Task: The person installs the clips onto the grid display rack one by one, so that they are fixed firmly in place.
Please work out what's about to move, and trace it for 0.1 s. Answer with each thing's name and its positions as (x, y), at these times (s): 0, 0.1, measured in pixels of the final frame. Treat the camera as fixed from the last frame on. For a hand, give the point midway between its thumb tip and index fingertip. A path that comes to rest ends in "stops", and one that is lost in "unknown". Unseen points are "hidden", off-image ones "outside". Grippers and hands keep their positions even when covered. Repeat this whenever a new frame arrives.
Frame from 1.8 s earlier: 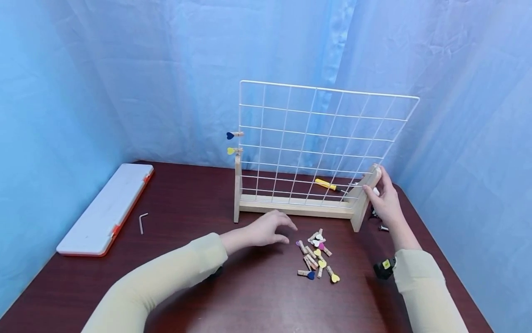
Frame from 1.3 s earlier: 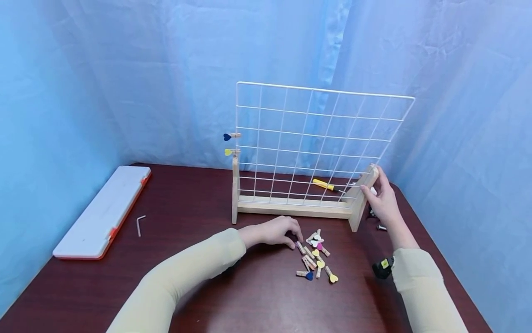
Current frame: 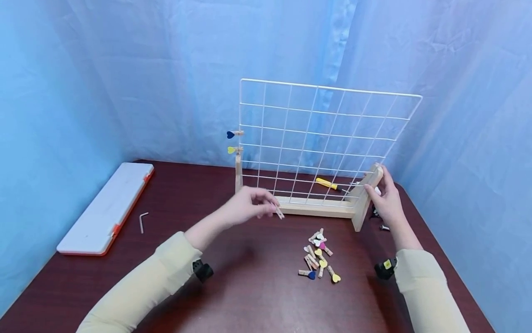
purple heart clip: (277, 211) (270, 201)

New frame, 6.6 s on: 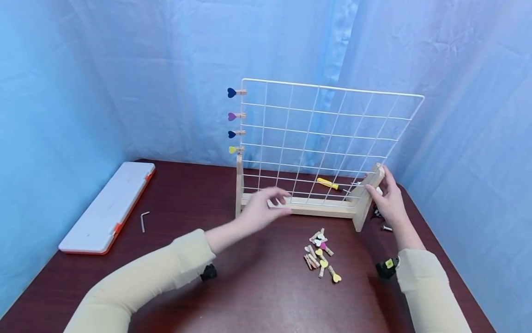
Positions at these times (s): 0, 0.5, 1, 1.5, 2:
pale pink heart clip: (311, 251) (311, 251) (310, 250) (305, 236) (291, 219)

